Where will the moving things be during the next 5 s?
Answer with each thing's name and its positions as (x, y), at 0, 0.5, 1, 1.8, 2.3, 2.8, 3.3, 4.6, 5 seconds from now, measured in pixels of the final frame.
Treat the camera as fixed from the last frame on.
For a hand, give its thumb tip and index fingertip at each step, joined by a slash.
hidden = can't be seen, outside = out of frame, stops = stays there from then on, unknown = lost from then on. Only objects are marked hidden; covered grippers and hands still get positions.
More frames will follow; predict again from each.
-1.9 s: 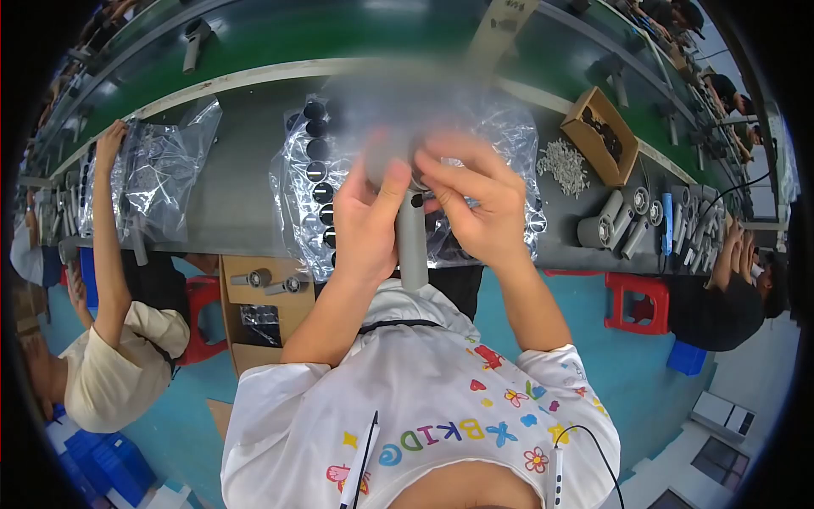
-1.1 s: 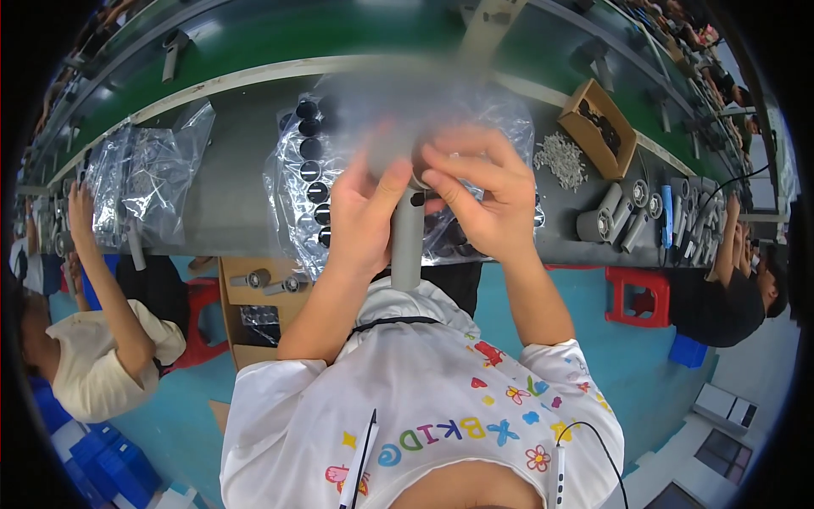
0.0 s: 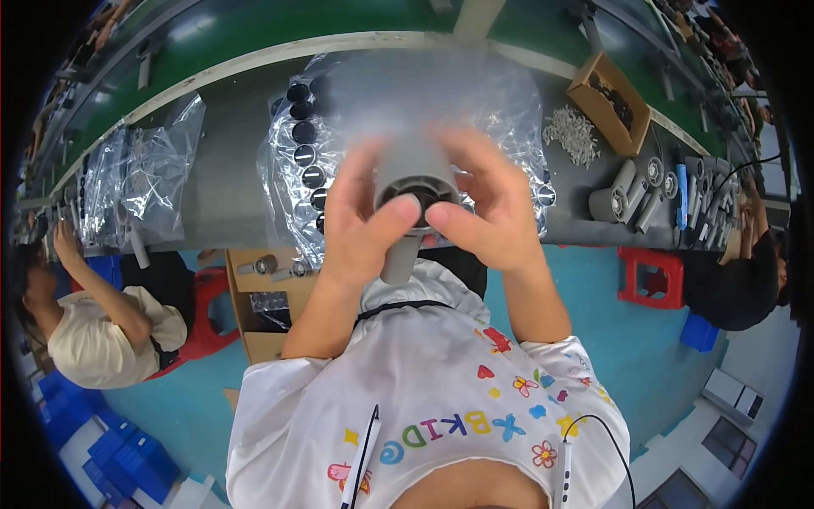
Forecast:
gray handheld fan: (410, 204) (410, 205) (407, 200) (439, 223) (421, 207) (422, 74) outside (291, 4) (291, 4)
gray handheld fan: hidden hidden hidden hidden hidden outside outside (365, 169) (400, 174)
round black cap: (418, 206) (419, 172) (414, 155) (460, 195) (447, 180) (401, 40) outside outside hidden
left hand: (411, 200)/(404, 134) (369, 129)/(422, 132) (371, 126)/(413, 114) (412, 146)/(438, 123) (387, 136)/(423, 114) (427, 69)/(386, 31) outside (377, 167)/(350, 121) (422, 180)/(371, 121)
right hand: (423, 211)/(420, 133) (506, 175)/(510, 166) (638, 414)/(636, 333) (557, 323)/(550, 284) (436, 190)/(444, 125) (583, 142)/(575, 119) (547, 150)/(554, 145) (523, 135)/(530, 122) (441, 148)/(436, 128)

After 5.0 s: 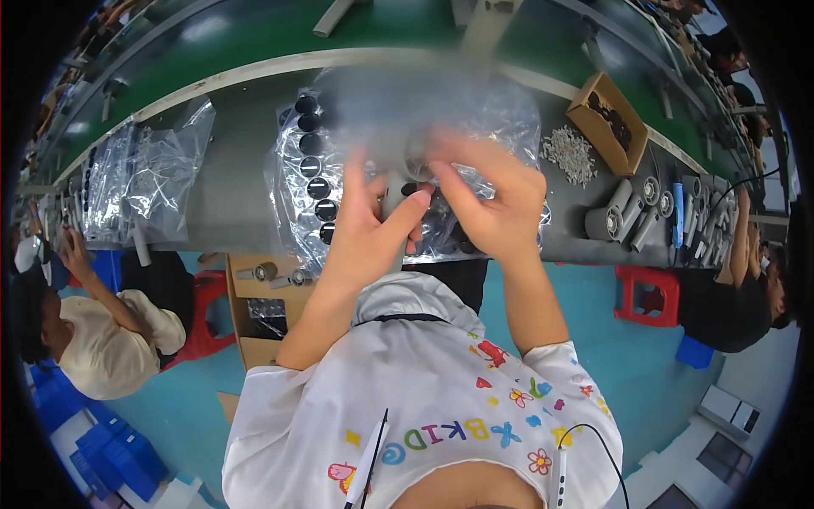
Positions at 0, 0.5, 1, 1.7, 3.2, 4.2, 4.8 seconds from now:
gray handheld fan: (402, 188) (403, 190) (403, 190) (373, 186) (406, 182) (426, 201) (422, 199)
round black cap: hidden hidden hidden hidden (477, 127) (445, 131) (436, 138)
left hand: (423, 196)/(377, 136) (423, 195)/(375, 134) (423, 198)/(375, 136) (387, 186)/(356, 143) (423, 170)/(393, 124) (437, 176)/(434, 147) (436, 176)/(429, 147)
right hand: (442, 166)/(439, 147) (441, 169)/(431, 148) (439, 166)/(433, 135) (460, 170)/(437, 139) (490, 133)/(476, 100) (463, 150)/(454, 123) (459, 145)/(451, 124)

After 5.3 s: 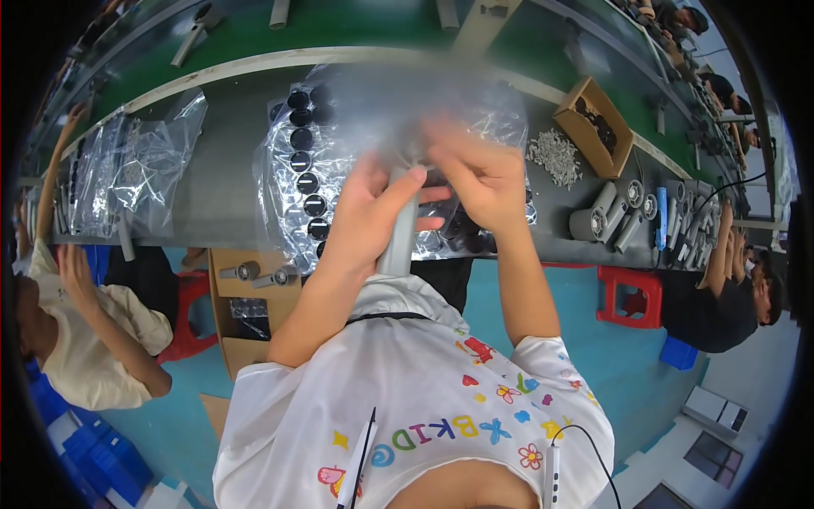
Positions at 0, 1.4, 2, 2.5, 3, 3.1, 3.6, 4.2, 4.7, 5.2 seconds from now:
gray handheld fan: (404, 191) (406, 205) (403, 211) (400, 201) (398, 196) (413, 204) (358, 141) (461, 8) (292, 13) (292, 13)
gray handheld fan: (448, 13) (448, 13) (448, 13) (448, 13) (448, 13) (448, 13) (448, 13) (448, 13) outside outside
round black cap: (418, 143) (420, 196) (416, 203) (410, 169) (408, 166) (400, 156) (356, 107) outside outside hidden
left hand: (421, 167)/(415, 147) (410, 196)/(393, 134) (407, 201)/(387, 144) (370, 139)/(402, 135) (378, 139)/(396, 127) (402, 162)/(414, 139) (378, 98)/(375, 91) outside outside outside/(247, 1)
right hand: (438, 154)/(428, 130) (425, 194)/(425, 135) (418, 215)/(422, 147) (554, 333)/(547, 295) (599, 353)/(569, 308) (504, 243)/(495, 252) (629, 206)/(610, 225) (552, 185)/(559, 182) (558, 187)/(558, 192) (557, 181)/(559, 181)

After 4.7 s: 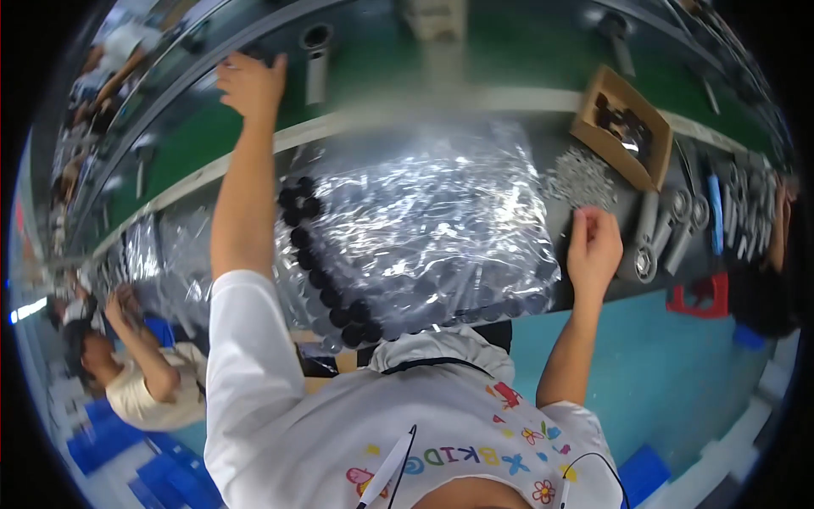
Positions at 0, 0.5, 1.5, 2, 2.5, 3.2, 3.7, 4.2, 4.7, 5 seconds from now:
gray handheld fan: (254, 57) (130, 155) (371, 281) (368, 284) (337, 297) (296, 304) (314, 302) (359, 298) (353, 300) (350, 300)
round black cap: hidden hidden hidden hidden hidden hidden (323, 244) (344, 237) (332, 246) (331, 251)
left hand: (274, 51)/(235, 60) (204, 111)/(188, 120) (384, 299)/(321, 244) (381, 303)/(312, 249) (341, 306)/(300, 262) (294, 305)/(274, 282) (298, 308)/(281, 273) (339, 299)/(336, 246) (337, 295)/(327, 245) (337, 294)/(324, 244)
right hand: (581, 210)/(584, 213) (579, 202)/(583, 200) (387, 277)/(380, 264) (386, 284)/(377, 274) (354, 314)/(314, 298) (294, 206)/(297, 202) (345, 235)/(318, 229) (363, 246)/(347, 212) (355, 255)/(338, 230) (354, 255)/(336, 229)

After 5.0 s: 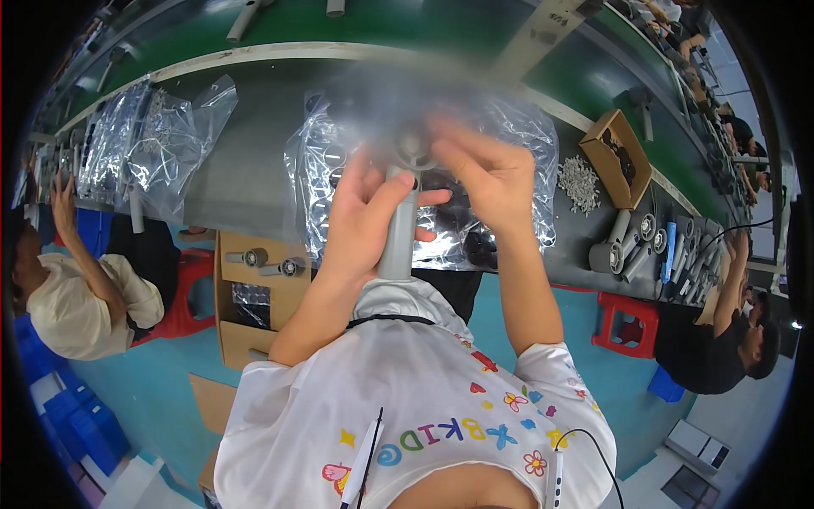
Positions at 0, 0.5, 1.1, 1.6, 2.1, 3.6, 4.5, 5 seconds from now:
gray handheld fan: (403, 191) (402, 189) (401, 190) (408, 189) (416, 188) (442, 216) (454, 216) (420, 174)
round black cap: (417, 135) (416, 138) (419, 148) (430, 153) (440, 151) (448, 211) (478, 196) (411, 140)
left hand: (408, 172)/(396, 134) (409, 172)/(399, 135) (415, 181)/(396, 136) (425, 179)/(402, 127) (433, 185)/(402, 125) (440, 209)/(431, 151) (447, 163)/(462, 146) (430, 134)/(420, 112)
right hand: (439, 146)/(435, 118) (436, 155)/(431, 125) (440, 171)/(435, 151) (453, 180)/(438, 157) (456, 171)/(450, 149) (451, 223)/(458, 150) (528, 263)/(527, 276) (618, 235)/(605, 256)

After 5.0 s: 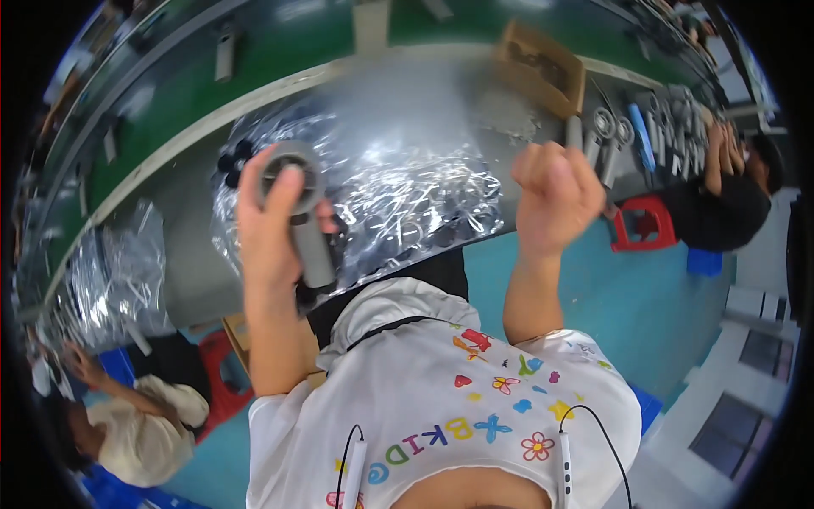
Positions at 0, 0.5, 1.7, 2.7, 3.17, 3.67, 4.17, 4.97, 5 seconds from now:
gray handheld fan: (300, 214) (276, 35) hidden (137, 144) stops
gray handheld fan: (225, 53) hidden (163, 126) (276, 239) (213, 269) (232, 258) (252, 271) (309, 245) (309, 245)
round black cap: (287, 179) (284, 5) hidden hidden hidden hidden hidden hidden hidden
round black cap: hidden hidden hidden hidden (305, 267) (314, 262) (347, 186) (324, 177) (322, 178)
left hand: (294, 167)/(288, 144) outside/(288, 7) (162, 144)/(183, 118) (303, 238)/(267, 193) (223, 266)/(224, 241) (243, 255)/(237, 235) (263, 255)/(245, 232) (331, 231)/(295, 195) (333, 230)/(297, 193)
right hand: (551, 161)/(550, 190) (520, 147)/(526, 142) (523, 132)/(524, 129) (315, 226)/(277, 204) (308, 257)/(297, 250) (316, 266)/(321, 258) (364, 156)/(339, 174) (345, 186)/(329, 157) (345, 186)/(329, 154)

